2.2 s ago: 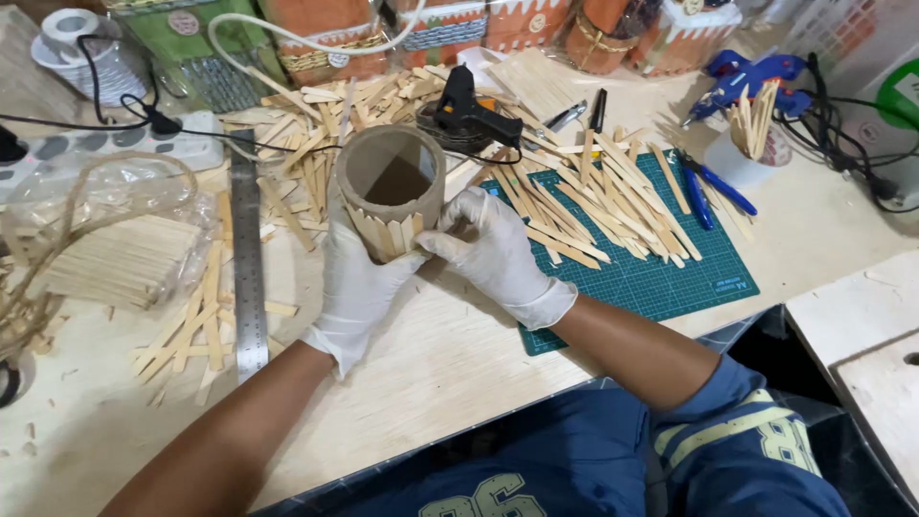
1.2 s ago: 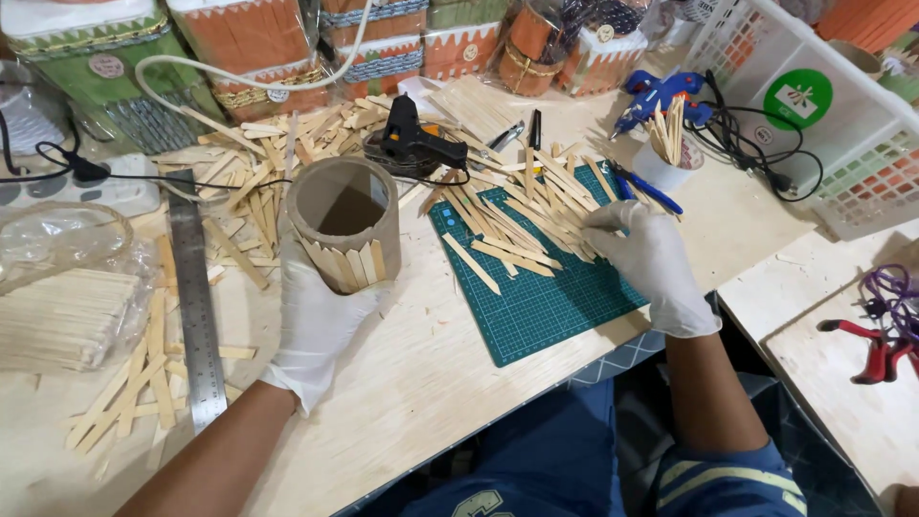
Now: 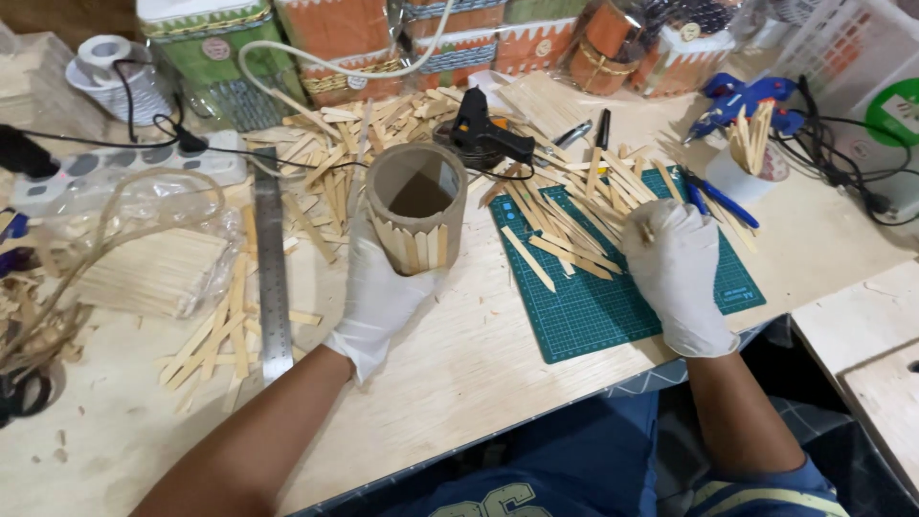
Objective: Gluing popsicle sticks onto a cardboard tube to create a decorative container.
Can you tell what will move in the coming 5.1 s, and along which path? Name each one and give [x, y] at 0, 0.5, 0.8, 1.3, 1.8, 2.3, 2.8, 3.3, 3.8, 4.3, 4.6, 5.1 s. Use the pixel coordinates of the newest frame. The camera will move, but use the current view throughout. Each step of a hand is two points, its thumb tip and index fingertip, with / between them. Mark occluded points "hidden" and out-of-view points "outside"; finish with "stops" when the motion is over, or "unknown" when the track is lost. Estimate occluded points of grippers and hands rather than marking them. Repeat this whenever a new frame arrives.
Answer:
cardboard tube with popsicle sticks: [416, 204] [416, 210] [413, 210] [412, 205] [412, 210] [417, 209] [414, 209] [421, 208] [452, 209] [447, 207] [435, 208] [415, 216]
pointed popsicle stick: [643, 230] [492, 248] [479, 238] [460, 240] [459, 239] [462, 237] [450, 245] [460, 240] hidden hidden hidden [461, 240]
left hand: [456, 263]/[402, 204] [476, 272]/[420, 205] [470, 267]/[415, 201] [452, 263]/[374, 208] [452, 272]/[347, 223] [445, 251]/[359, 179] [438, 263]/[374, 191] [460, 272]/[354, 198] [466, 284]/[383, 210] [459, 272]/[380, 206] [440, 271]/[371, 193] [449, 272]/[363, 195]
right hand: [628, 231]/[635, 226] [514, 266]/[517, 259] [489, 251]/[482, 243] [464, 246]/[469, 235] [449, 247]/[455, 239] [457, 251]/[464, 238] [453, 263]/[456, 256] [460, 250]/[462, 243] [466, 236]/[471, 200] [471, 237]/[478, 212] [471, 234]/[482, 217] [459, 248]/[462, 233]

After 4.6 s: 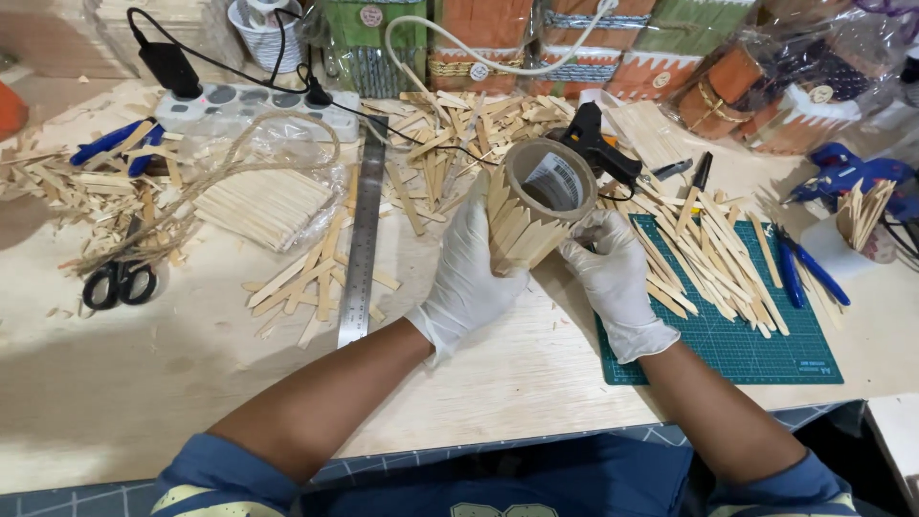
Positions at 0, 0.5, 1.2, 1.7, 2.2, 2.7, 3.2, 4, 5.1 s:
cardboard tube with popsicle sticks: [540, 200] [518, 202] [512, 199] [511, 200] [499, 194] [493, 190] [495, 191] [503, 205] [503, 205]
pointed popsicle stick: hidden [549, 238] [541, 239] [536, 240] [530, 235] [521, 228] [521, 230] [578, 255] [561, 263]
left hand: [527, 260]/[487, 171] [540, 263]/[479, 171] [545, 256]/[497, 182] [543, 249]/[505, 181] [532, 250]/[501, 196] [533, 241]/[507, 190] [535, 244]/[509, 190] [519, 257]/[422, 171] [525, 297]/[518, 317]
right hand: [559, 234]/[575, 221] [544, 245]/[553, 231] [534, 254]/[550, 244] [530, 258]/[541, 253] [521, 270]/[528, 258] [520, 265]/[528, 261] [512, 267]/[523, 265] [590, 242]/[579, 235] [571, 181]/[612, 124]

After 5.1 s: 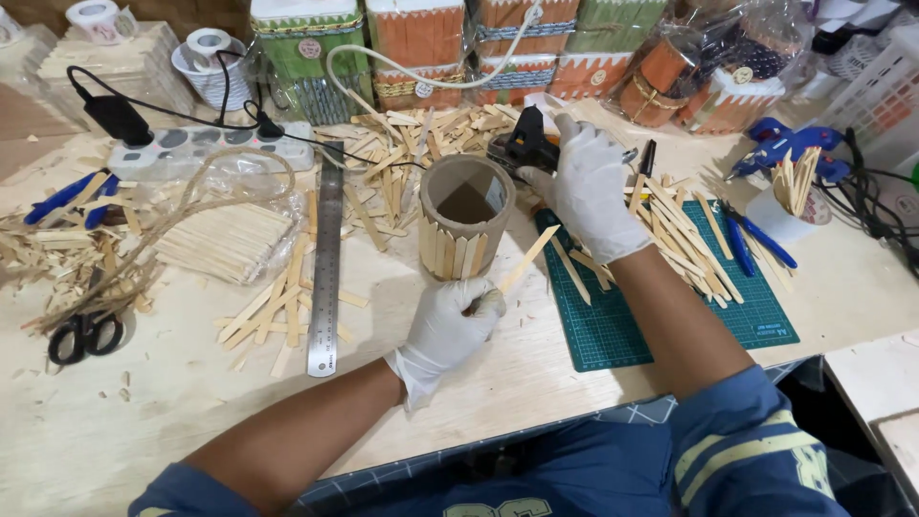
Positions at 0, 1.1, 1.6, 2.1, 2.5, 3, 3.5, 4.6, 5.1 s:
black hot glue gun: [531, 141] [569, 238] [569, 238] [566, 236] [563, 237] [564, 236] [556, 245] [581, 143] [524, 138]
pointed popsicle stick: [526, 261] [501, 253] [504, 254] [502, 257] [502, 257] [501, 255] [498, 260] [519, 268] [513, 271]
left hand: [496, 298]/[492, 317] [492, 290]/[495, 307] [491, 292]/[495, 310] [489, 293]/[490, 309] [490, 295]/[492, 309] [489, 296]/[491, 305] [493, 296]/[493, 305] [490, 304]/[482, 319] [474, 302]/[453, 323]
right hand: [529, 182]/[558, 125] [575, 260]/[568, 239] [568, 263]/[567, 243] [562, 258]/[568, 245] [558, 267]/[567, 258] [560, 256]/[572, 243] [548, 273]/[555, 248] [584, 168]/[580, 144] [530, 156]/[549, 94]

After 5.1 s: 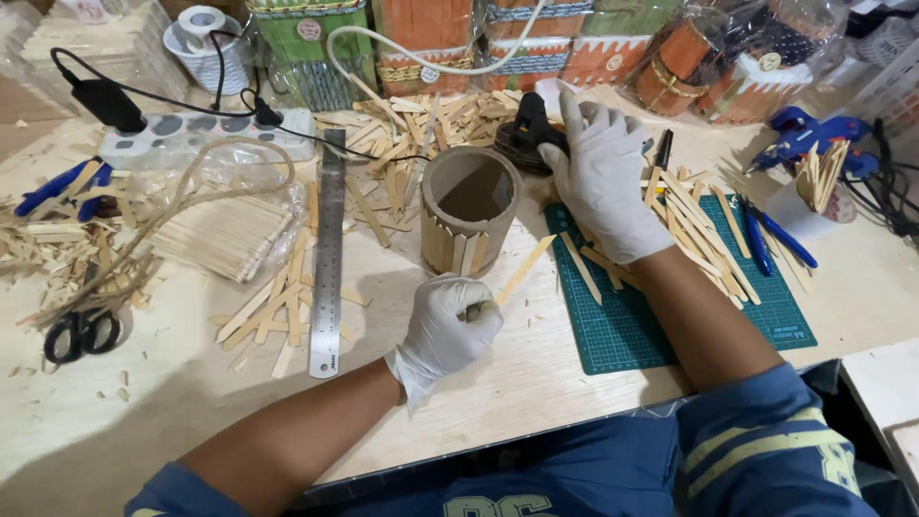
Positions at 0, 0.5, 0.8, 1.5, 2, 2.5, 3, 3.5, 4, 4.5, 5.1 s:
pointed popsicle stick: [523, 271] [518, 278] [532, 257] [506, 252] [498, 251] [499, 248] stops
left hand: [481, 303]/[460, 325] [488, 303]/[477, 320] [452, 276]/[421, 237] [512, 279]/[434, 184] [510, 272]/[444, 188] [507, 261]/[436, 184] [506, 253]/[444, 193] [509, 253]/[451, 199] [503, 250]/[435, 186] [489, 259]/[437, 184] [502, 255]/[428, 182]
right hand: [541, 146]/[563, 80] [537, 253]/[536, 241] [534, 261]/[540, 256] [506, 285]/[508, 274] [488, 286]/[492, 280] [490, 279]/[492, 270] [492, 282]/[495, 275] [488, 284]/[495, 273] [500, 260]/[504, 256] [503, 252]/[512, 246] [500, 238]/[521, 236]

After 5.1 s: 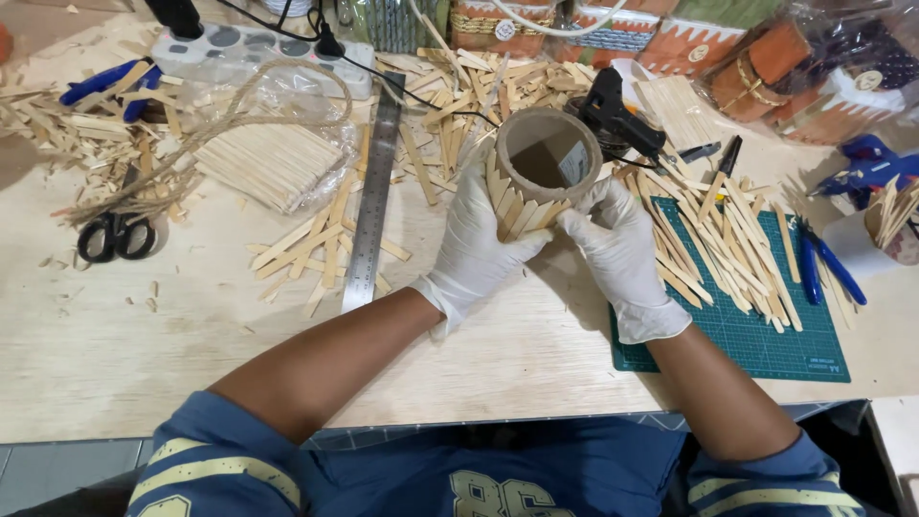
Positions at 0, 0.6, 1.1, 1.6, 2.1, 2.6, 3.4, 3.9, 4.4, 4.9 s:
pointed popsicle stick: [554, 214] [557, 215] [545, 206] [548, 209] [549, 204] [523, 213] stops
pointed popsicle stick: hidden hidden hidden hidden hidden [667, 267] [667, 267] [699, 278] [668, 285] [615, 313]
left hand: [554, 228]/[493, 138] [551, 238]/[494, 143] [549, 253]/[513, 137] [548, 224]/[523, 136] [565, 225]/[531, 136] [539, 239]/[495, 146] [508, 202]/[460, 130] [549, 286]/[541, 240] [580, 291]/[565, 285] [586, 310]/[579, 301]
right hand: [553, 211]/[574, 213] [563, 214]/[577, 207] [550, 229]/[601, 139] [525, 214]/[574, 146] [537, 217]/[575, 144] [591, 195]/[598, 156] [662, 281]/[663, 275] [682, 276]/[689, 273] [690, 297]/[676, 291] [647, 316]/[627, 307]

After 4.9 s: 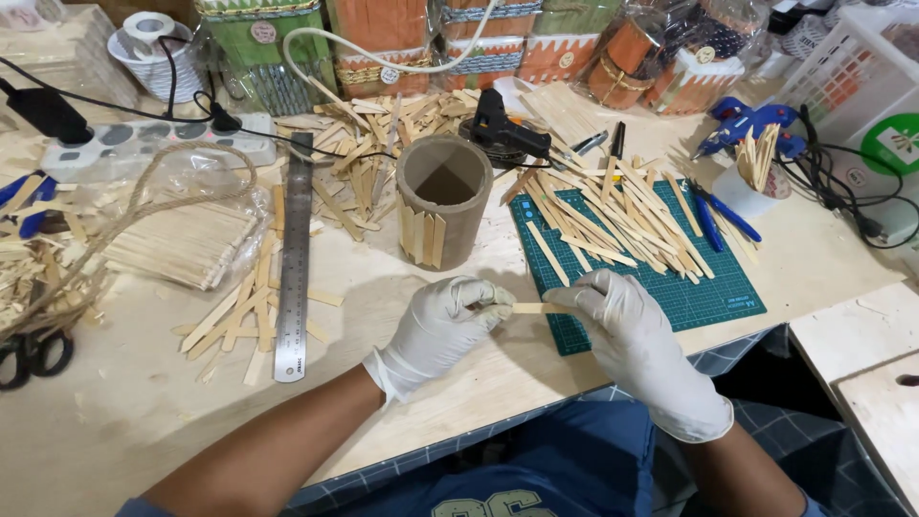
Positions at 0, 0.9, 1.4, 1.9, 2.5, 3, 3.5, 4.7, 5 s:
black hot glue gun: [503, 128] [503, 128] [503, 128] [503, 128] [503, 128] [494, 125] [546, 90] [532, 204] [534, 207]
pointed popsicle stick: [534, 307] [519, 304] [531, 301] [518, 300] [512, 250] [505, 243] [485, 218] [474, 233] [473, 229]
left hand: [513, 311]/[506, 304] [507, 306]/[500, 303] [514, 312]/[513, 298] [507, 303]/[498, 291] [495, 284]/[496, 289] [489, 288]/[484, 278] [478, 265]/[474, 257] [474, 267]/[473, 274] [470, 265]/[468, 274]
right hand: [569, 302]/[551, 299] [554, 299]/[532, 297] [566, 298]/[544, 296] [547, 305]/[539, 297] [603, 157]/[595, 121] [503, 160]/[521, 111] [541, 131]/[537, 118] [532, 235]/[514, 196] [530, 241]/[511, 201]

